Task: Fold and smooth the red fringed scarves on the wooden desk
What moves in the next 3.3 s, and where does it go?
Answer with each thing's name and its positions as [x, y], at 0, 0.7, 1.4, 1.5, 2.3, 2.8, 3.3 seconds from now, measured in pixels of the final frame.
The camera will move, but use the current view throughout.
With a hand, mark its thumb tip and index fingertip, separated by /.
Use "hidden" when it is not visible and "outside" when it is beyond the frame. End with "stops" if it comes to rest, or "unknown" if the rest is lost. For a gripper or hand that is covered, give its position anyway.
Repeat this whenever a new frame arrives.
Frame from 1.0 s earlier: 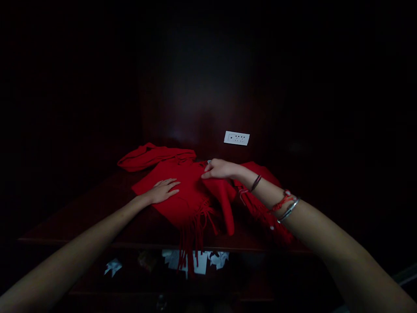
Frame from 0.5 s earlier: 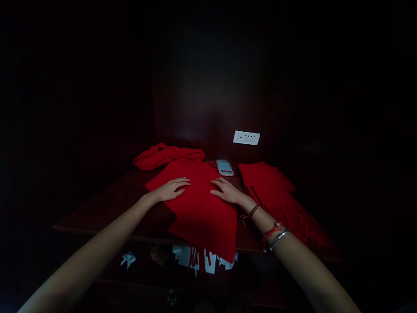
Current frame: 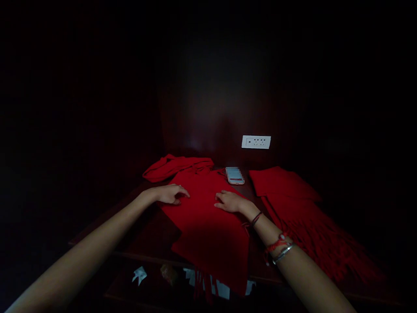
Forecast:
red fringed scarf: [203, 213] [207, 213] [201, 214] [201, 210] [195, 221] [200, 217] [209, 216]
left hand: [180, 203]/[191, 198] [202, 190]/[202, 192] [195, 183]/[196, 182] [187, 172]/[189, 171] [184, 176]/[183, 176] [182, 173]/[182, 167] [194, 190]/[197, 181]
right hand: [216, 205]/[216, 202] [217, 195]/[215, 194] [209, 202]/[203, 201] [212, 199]/[209, 202] [196, 210]/[191, 201] [209, 206]/[211, 195] [219, 203]/[220, 193]

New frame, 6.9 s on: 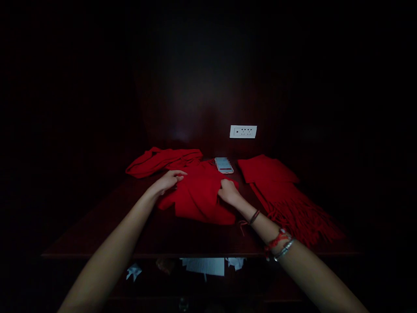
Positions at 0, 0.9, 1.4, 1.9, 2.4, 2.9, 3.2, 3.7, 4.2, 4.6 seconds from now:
red fringed scarf: [199, 193] [235, 195] [230, 197] [230, 201] [218, 200] [218, 199] [217, 204] [221, 204] stops
left hand: [185, 178]/[188, 176] [225, 207]/[215, 182] [205, 195]/[207, 178] [213, 226]/[217, 189] [182, 193]/[185, 176] [208, 175]/[207, 170] [198, 173]/[195, 177] [189, 171]/[185, 173] [194, 194]/[192, 185] [191, 191]/[191, 184]
right hand: [217, 190]/[214, 190] [276, 181]/[275, 175] [295, 192]/[289, 188] [260, 204]/[252, 195] [249, 205]/[250, 205] [250, 195]/[249, 189] [258, 203]/[252, 191] [265, 198]/[250, 185] [254, 190]/[245, 178] [281, 200]/[262, 173]

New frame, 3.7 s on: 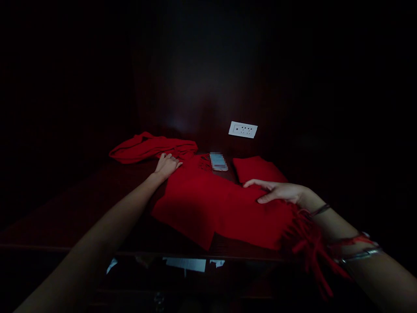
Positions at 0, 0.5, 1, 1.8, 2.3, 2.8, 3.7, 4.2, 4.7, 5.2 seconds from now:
red fringed scarf: [212, 202] [213, 203] [214, 204] [196, 197] [202, 200] [203, 198] [202, 199] [204, 203] [205, 211] [204, 209]
left hand: [182, 163]/[177, 165] [184, 188]/[183, 178] [182, 184]/[182, 177] [170, 173]/[170, 168] [231, 254]/[237, 229] [233, 240]/[232, 205] [211, 226]/[224, 212] [222, 242]/[233, 232] [232, 271]/[230, 244] [196, 208]/[194, 190]
right hand: [261, 201]/[246, 186] [250, 192]/[240, 178] [277, 205]/[260, 175] [228, 206]/[228, 198] [256, 204]/[245, 189] [255, 192]/[252, 188] [261, 202]/[256, 200] [259, 223]/[243, 199] [268, 224]/[255, 213] [223, 227]/[221, 206]

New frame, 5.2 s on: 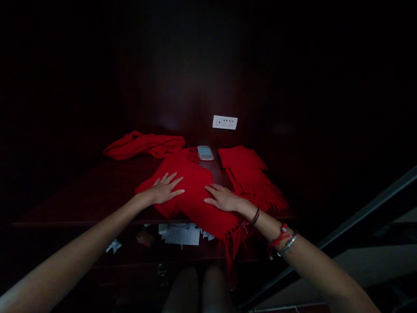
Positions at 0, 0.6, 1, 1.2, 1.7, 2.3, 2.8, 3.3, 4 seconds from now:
left hand: [184, 189]/[182, 176] [171, 159]/[172, 157] [167, 166]/[170, 164] [175, 162]/[175, 166] [186, 160]/[187, 166] [191, 155]/[193, 148] [190, 158]/[194, 149] [163, 173]/[169, 173] [155, 174]/[150, 176]
right hand: [205, 199]/[205, 186] [206, 167]/[208, 167] [197, 168]/[200, 168] [196, 165]/[201, 166] [196, 163]/[196, 162] [198, 162]/[196, 154] [196, 157]/[195, 150] [195, 145]/[196, 143] [205, 155]/[207, 152]

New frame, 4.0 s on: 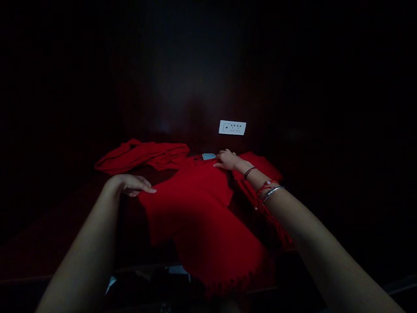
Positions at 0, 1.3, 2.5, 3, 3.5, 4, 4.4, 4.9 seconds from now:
red fringed scarf: [195, 204] [197, 208] [196, 208] [190, 212] [190, 214] [188, 216] [188, 217] [188, 212]
left hand: [157, 193]/[151, 193] [166, 188]/[159, 188] [159, 184]/[149, 174] [153, 187]/[150, 180] [150, 185]/[150, 183] [170, 215]/[161, 194] [157, 197]/[144, 189] unknown
right hand: [214, 166]/[216, 162] [195, 191]/[201, 180] [206, 184]/[213, 177] [202, 188]/[205, 174] [205, 178]/[200, 176] [201, 192]/[204, 181] [202, 185]/[208, 174] [202, 179]/[207, 174]

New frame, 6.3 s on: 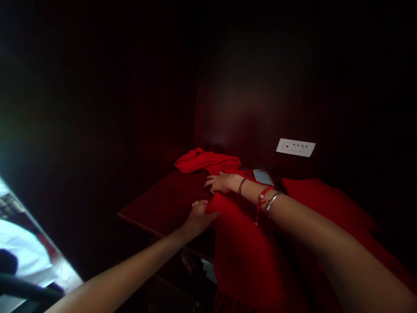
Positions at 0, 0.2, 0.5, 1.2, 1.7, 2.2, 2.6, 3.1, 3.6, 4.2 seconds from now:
left hand: [219, 213]/[209, 205] [229, 213]/[221, 207] [231, 215]/[229, 226] [216, 209]/[218, 203] [221, 215]/[216, 195] [251, 195]/[249, 188] [250, 197]/[250, 186] [259, 196]/[254, 180] [259, 182]/[256, 175] [258, 178]/[256, 170]

